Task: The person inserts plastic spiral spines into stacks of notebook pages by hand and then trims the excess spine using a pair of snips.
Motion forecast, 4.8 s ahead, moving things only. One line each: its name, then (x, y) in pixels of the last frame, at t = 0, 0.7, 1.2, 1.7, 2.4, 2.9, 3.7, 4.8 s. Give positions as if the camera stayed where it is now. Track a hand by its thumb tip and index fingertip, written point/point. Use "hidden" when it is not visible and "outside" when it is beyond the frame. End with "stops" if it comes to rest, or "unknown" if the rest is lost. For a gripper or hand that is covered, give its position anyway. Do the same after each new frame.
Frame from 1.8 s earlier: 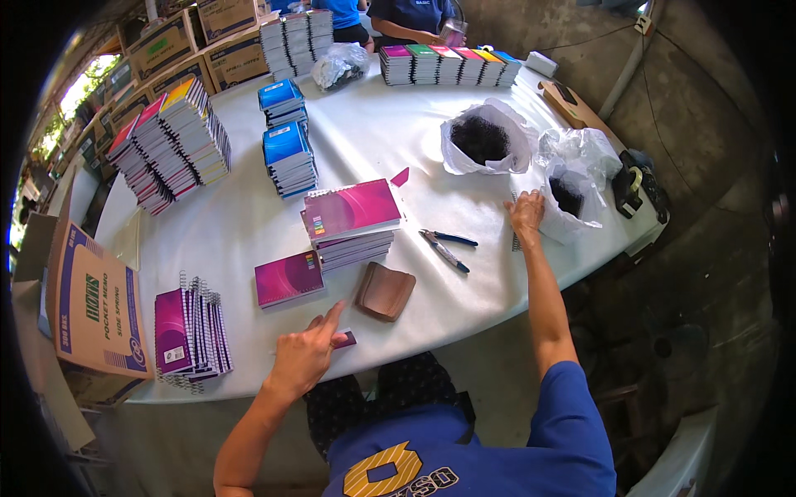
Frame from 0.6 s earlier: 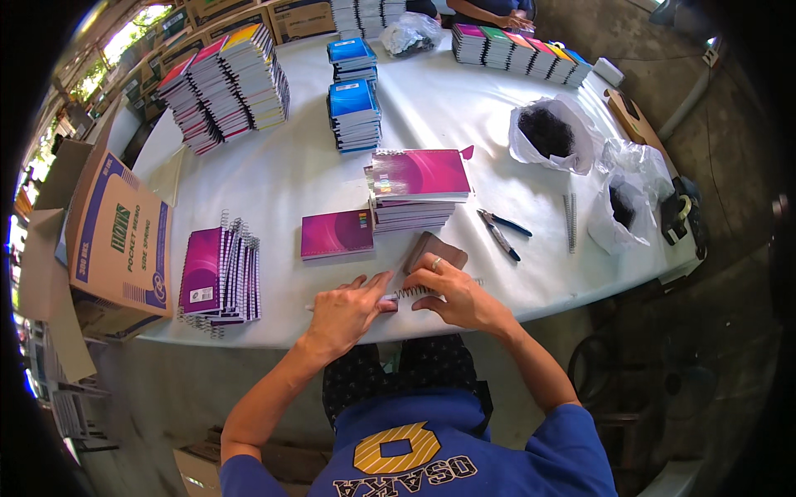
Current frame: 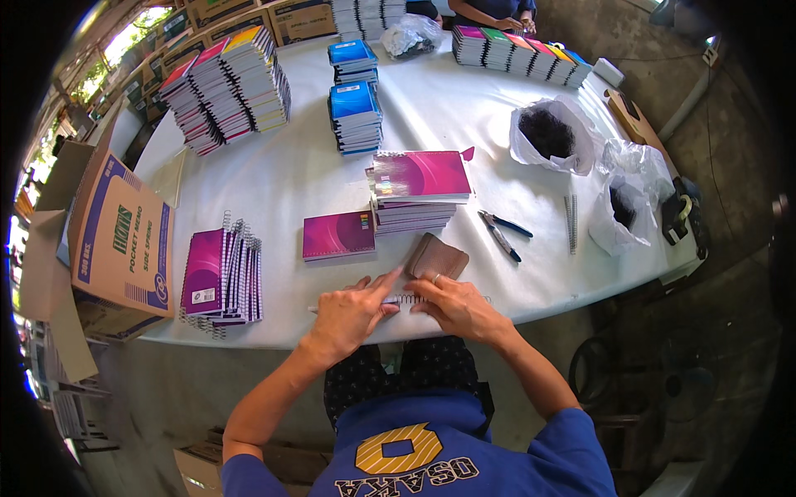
purple pocket notebook: (361, 304) (346, 316) (355, 310) (356, 306) (361, 308) (350, 300) (379, 302) (363, 291)
plastic spiral spine: (435, 299) (424, 317) (416, 311) (389, 301) (359, 304) (342, 283) (383, 309) (368, 293)
brown curved pad: (437, 260) (410, 296) (398, 288) (389, 281) (354, 294) (428, 268) stops
blue-handled snips: (502, 231) (502, 231) (502, 231) (502, 231) (502, 231) (502, 231) (377, 353) (376, 344)
left hand: (394, 309)/(397, 273) (381, 324)/(373, 267) (376, 321)/(368, 262) (354, 313)/(343, 250) (355, 313)/(315, 250) (335, 301)/(335, 266) (379, 330)/(370, 295) (376, 315)/(356, 282)
right hand: (421, 309)/(416, 300) (426, 307)/(405, 292) (431, 287)/(400, 288) (396, 290)/(378, 284) (366, 285)/(353, 283) (444, 295)/(434, 261) (389, 367)/(380, 337) (389, 357)/(375, 340)

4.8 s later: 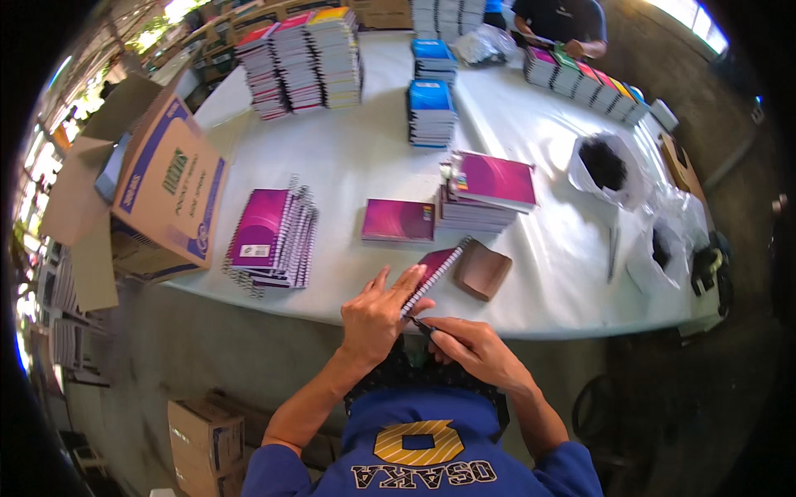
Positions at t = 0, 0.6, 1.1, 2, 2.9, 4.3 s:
purple pocket notebook: (425, 276) (257, 213) (253, 222) stops
purple pocket notebook: (398, 220) (398, 220) (398, 220) (398, 220) (409, 275) (407, 285)
plastic spiral spine: (434, 277) (261, 202) (279, 218) stops
plastic spiral spine: (612, 252) (612, 252) (612, 252) (612, 252) (612, 252) (481, 282)
blue-handled snips: (425, 329) (561, 264) stops
left hand: (431, 302)/(419, 266) (233, 246)/(240, 189) (244, 200)/(257, 194) (236, 207)/(224, 179) (414, 284)/(423, 260) (434, 293)/(436, 263)
right hand: (435, 345)/(424, 326) (489, 256)/(502, 223) (264, 266)/(250, 242) (343, 231)/(345, 205) (437, 273)/(452, 243) (454, 286)/(449, 273)

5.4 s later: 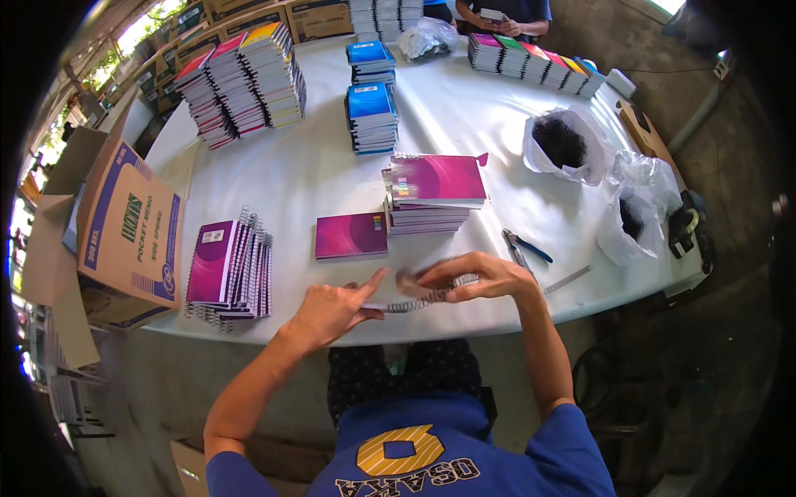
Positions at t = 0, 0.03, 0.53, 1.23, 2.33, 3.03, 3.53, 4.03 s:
purple pocket notebook: (352, 308) (353, 310) (364, 316) (368, 309) (369, 310) (367, 307) (328, 247) (353, 268)
plastic spiral spine: (429, 298) (429, 302) (433, 318) (423, 309) (397, 310) (373, 301) (335, 248) (367, 269)
brown curved pad: (425, 283) (419, 294) (435, 288) (404, 297) (373, 292) (385, 279) (418, 268) (418, 268)
left hand: (380, 317)/(387, 270) (379, 321)/(388, 274) (375, 326)/(385, 278) (378, 321)/(373, 249) (359, 309)/(329, 250) (351, 312)/(338, 260) (333, 279)/(315, 243) (369, 295)/(356, 262)
right hand: (448, 304)/(424, 284) (445, 310)/(422, 292) (466, 293)/(442, 282) (418, 303)/(401, 289) (409, 287)/(384, 285) (398, 293)/(392, 275) (528, 272)/(521, 261) (524, 256)/(527, 234)

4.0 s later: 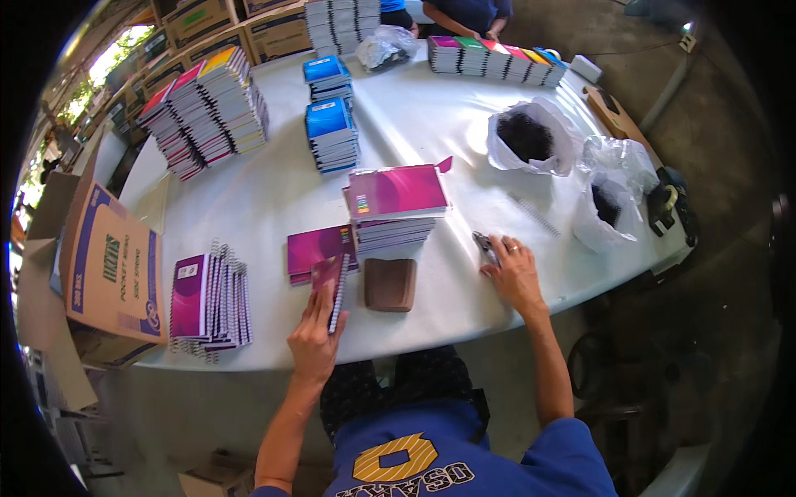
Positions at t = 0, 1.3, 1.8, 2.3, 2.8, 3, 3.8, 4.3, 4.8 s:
purple pocket notebook: (327, 288) (195, 289) (190, 294) stops
purple pocket notebook: (318, 250) (318, 250) (327, 261) (385, 361) (352, 328) (344, 327) (345, 325) (344, 326) (347, 334)
plastic spiral spine: (340, 288) (213, 287) stops
plastic spiral spine: (527, 211) (527, 211) (527, 211) (527, 211) (527, 211) (527, 211) (412, 314) (426, 313) (394, 343)
blue-handled snips: (490, 250) (471, 245) stops
left hand: (346, 313)/(330, 282) (243, 333)/(219, 277) (343, 290)/(337, 252) (378, 377)/(414, 365) (377, 328)/(374, 281) (376, 330)/(375, 292) (385, 328)/(380, 293) (387, 329)/(394, 294) (383, 345)/(384, 294)
right hand: (500, 257)/(500, 235) (473, 252)/(470, 236) (474, 268)/(473, 251) (377, 306)/(364, 296) (379, 329)/(371, 319) (440, 278)/(432, 264) (401, 320)/(392, 308) (406, 324)/(399, 305) (410, 306)/(395, 283)

